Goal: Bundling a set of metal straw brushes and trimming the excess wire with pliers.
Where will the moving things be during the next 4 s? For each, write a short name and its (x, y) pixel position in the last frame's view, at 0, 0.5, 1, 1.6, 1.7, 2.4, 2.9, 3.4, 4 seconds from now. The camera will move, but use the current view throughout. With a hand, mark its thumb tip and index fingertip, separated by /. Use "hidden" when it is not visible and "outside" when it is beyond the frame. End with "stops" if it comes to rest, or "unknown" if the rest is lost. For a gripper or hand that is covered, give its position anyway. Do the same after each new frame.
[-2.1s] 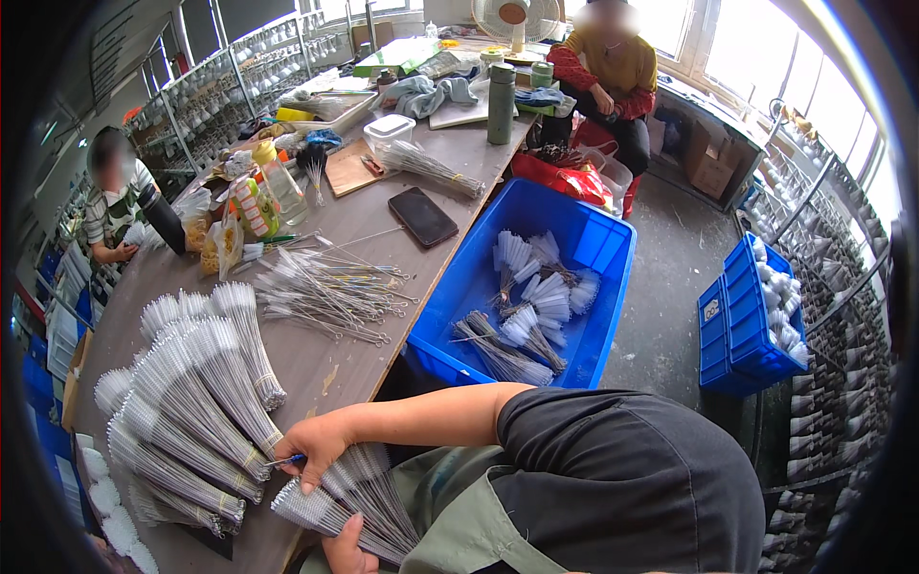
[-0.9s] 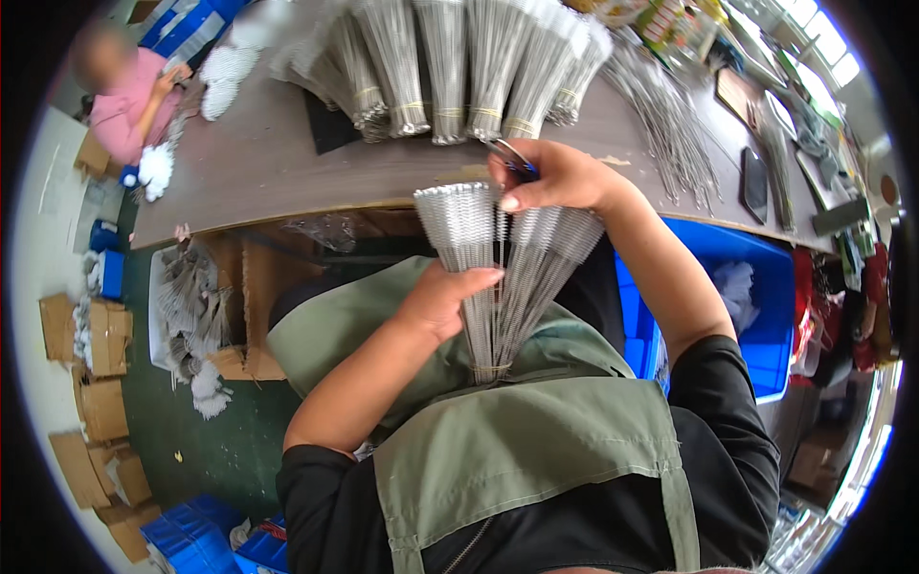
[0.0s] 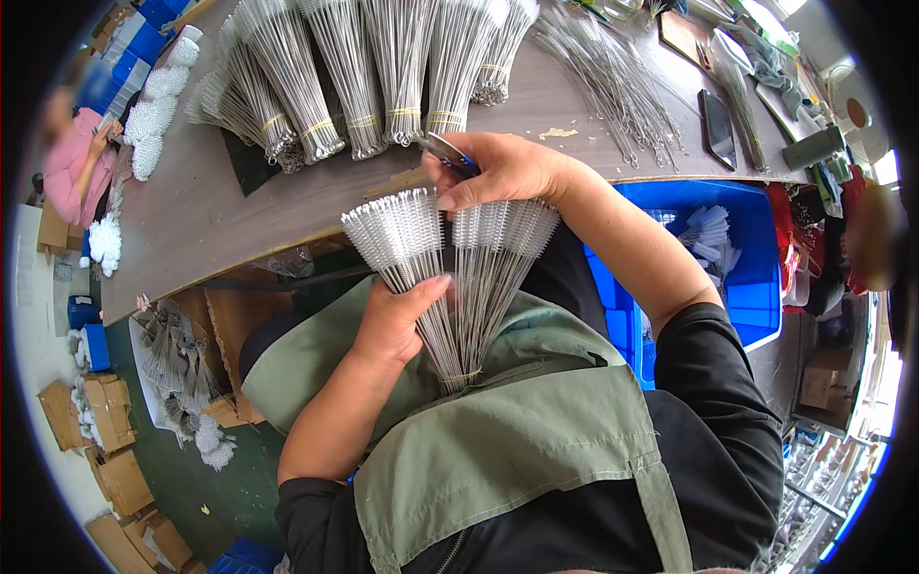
small blue-handled snips: (451, 155) (455, 162) (461, 155) (461, 154) (458, 154) (425, 142) (434, 143) (437, 149) (449, 146)
right hand: (442, 215)/(453, 193) (444, 217)/(449, 196) (451, 213)/(454, 195) (450, 206)/(442, 186) (450, 200)/(441, 187) (418, 206)/(439, 187) (428, 211)/(448, 191) (427, 212)/(444, 196) (433, 201)/(436, 183)

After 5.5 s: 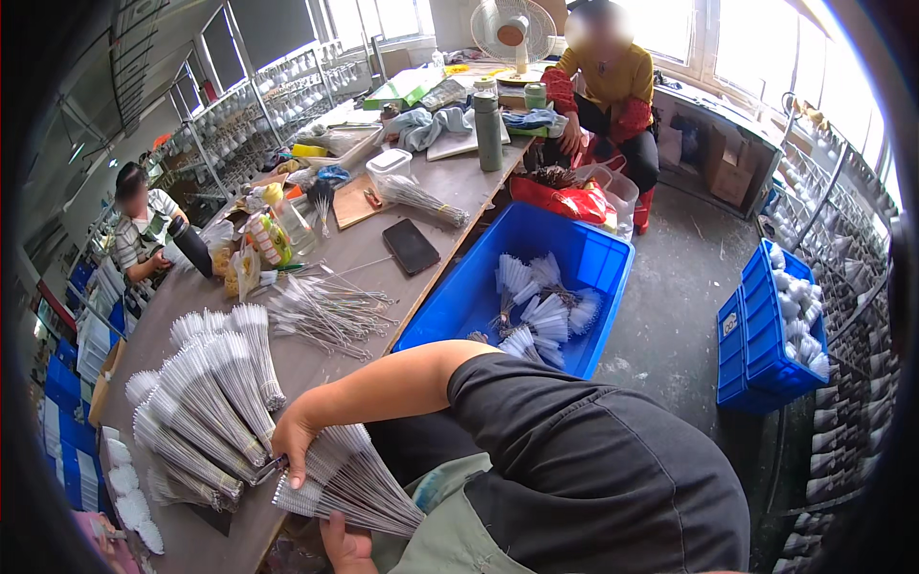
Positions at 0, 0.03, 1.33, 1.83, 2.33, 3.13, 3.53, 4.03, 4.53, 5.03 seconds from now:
small blue-handled snips: (273, 466) (273, 466) (274, 455) (274, 459) (276, 459) (279, 457) (263, 447) (259, 464) (267, 462) (271, 462)
right hand: (302, 491)/(296, 472) (301, 491)/(297, 473) (303, 483)/(292, 473) (296, 486)/(294, 473) (299, 484)/(295, 475) (298, 483)/(297, 471) (262, 466)/(282, 465) (278, 492)/(285, 477) (291, 490)/(292, 474) (297, 486)/(290, 476)

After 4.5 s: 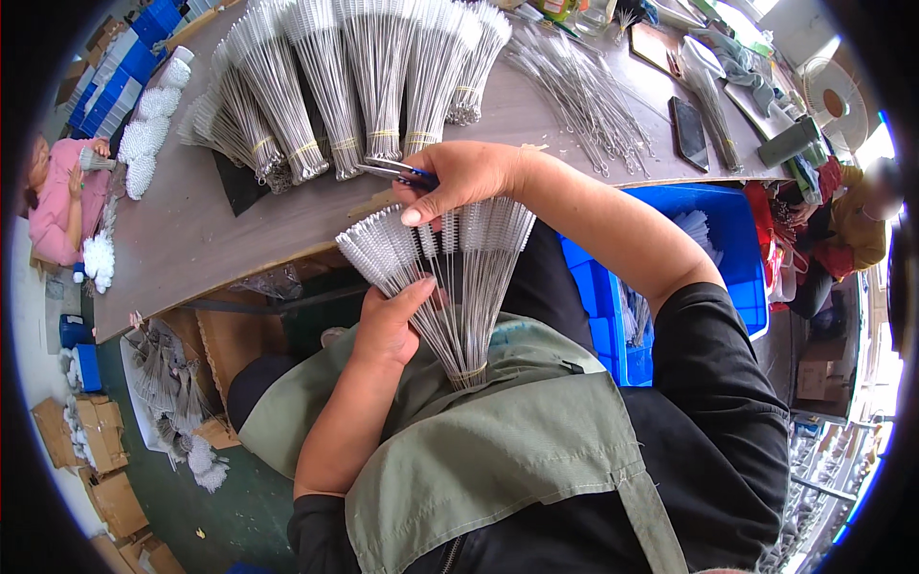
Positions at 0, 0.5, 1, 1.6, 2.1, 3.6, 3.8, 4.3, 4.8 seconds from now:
small blue-handled snips: (402, 172) (405, 175) (412, 177) (408, 187) (412, 181) (421, 188) (419, 184) (379, 133) (390, 171)
right hand: (405, 228)/(418, 209) (413, 229)/(409, 209) (413, 224)/(426, 213) (408, 229)/(411, 211) (412, 224)/(418, 210) (418, 225)/(406, 208) (416, 225)/(417, 213) (368, 158)/(379, 161) (392, 232)/(394, 210)

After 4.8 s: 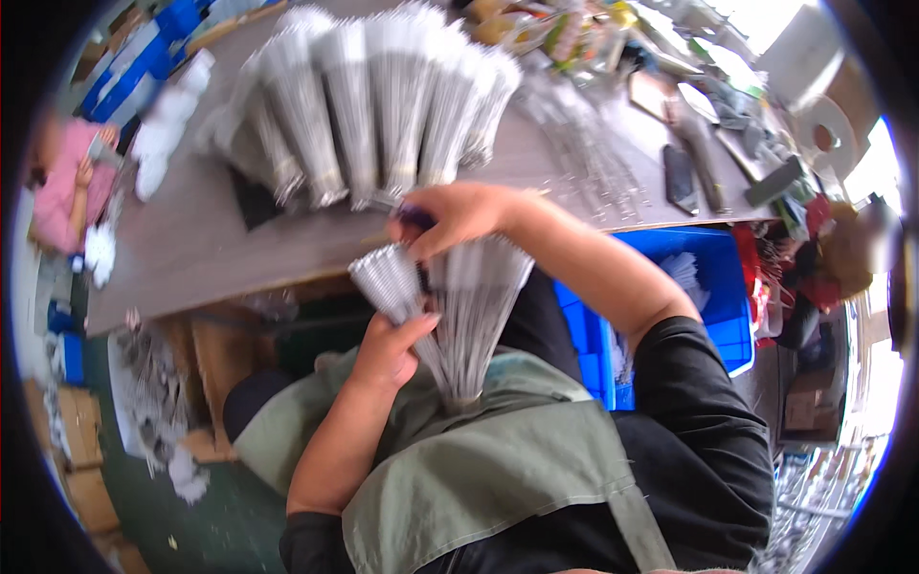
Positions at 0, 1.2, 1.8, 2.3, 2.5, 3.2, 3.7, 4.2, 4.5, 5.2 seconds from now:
banded bundle of metal straw brushes: (452, 309) (445, 318) (441, 314) (438, 312) (431, 312) (423, 309) (436, 308) (451, 321) stops
small blue-handled snips: (402, 211) (373, 232) (379, 216) (382, 225) (376, 227) (354, 225) (373, 229) (408, 232) (402, 217) (410, 222)
right hand: (402, 268)/(403, 247) (404, 268)/(379, 250) (395, 277)/(384, 250) (399, 274)/(391, 250) (387, 272)/(385, 251) (367, 264)/(373, 250) (390, 273)/(379, 257) (412, 277)/(416, 258) (414, 265)/(410, 246) (419, 263)/(414, 251)

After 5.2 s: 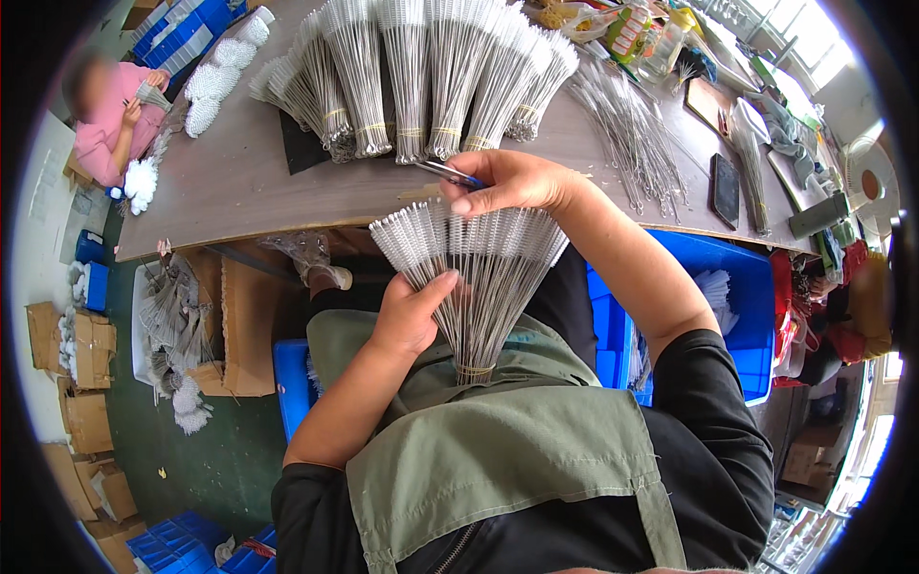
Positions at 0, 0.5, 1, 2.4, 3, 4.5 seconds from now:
small blue-handled snips: (454, 175) (456, 185) (414, 146) (424, 180) (429, 192) (432, 192)
right hand: (456, 216)/(453, 204) (453, 219)/(454, 211) (406, 159)/(416, 167) (439, 222)/(431, 207) (434, 229)/(426, 211) (425, 227)/(432, 218)

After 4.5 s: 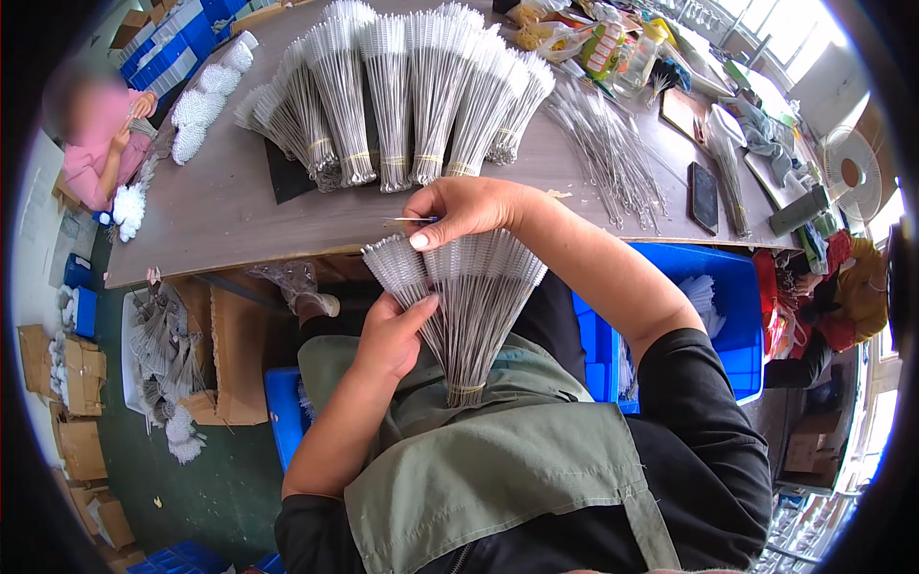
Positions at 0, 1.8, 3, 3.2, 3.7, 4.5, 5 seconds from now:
banded bundle of metal straw brushes: (461, 306) (457, 303) (455, 304) (455, 304) (454, 304) (431, 303) (436, 298)
small blue-handled snips: (418, 220) (386, 207) (390, 223) (388, 206) (387, 228) (334, 225) (338, 224)
left hand: (431, 296)/(429, 275) (421, 298)/(417, 284) (412, 300)/(408, 286) (411, 303)/(407, 288) (412, 298)/(412, 287) (395, 294)/(400, 283) (391, 291)/(396, 278)
right hand: (412, 254)/(418, 244) (395, 255)/(398, 239) (392, 253)/(397, 243) (389, 254)/(393, 237) (390, 262)/(393, 251) (353, 270)/(348, 243) (353, 266)/(352, 241)

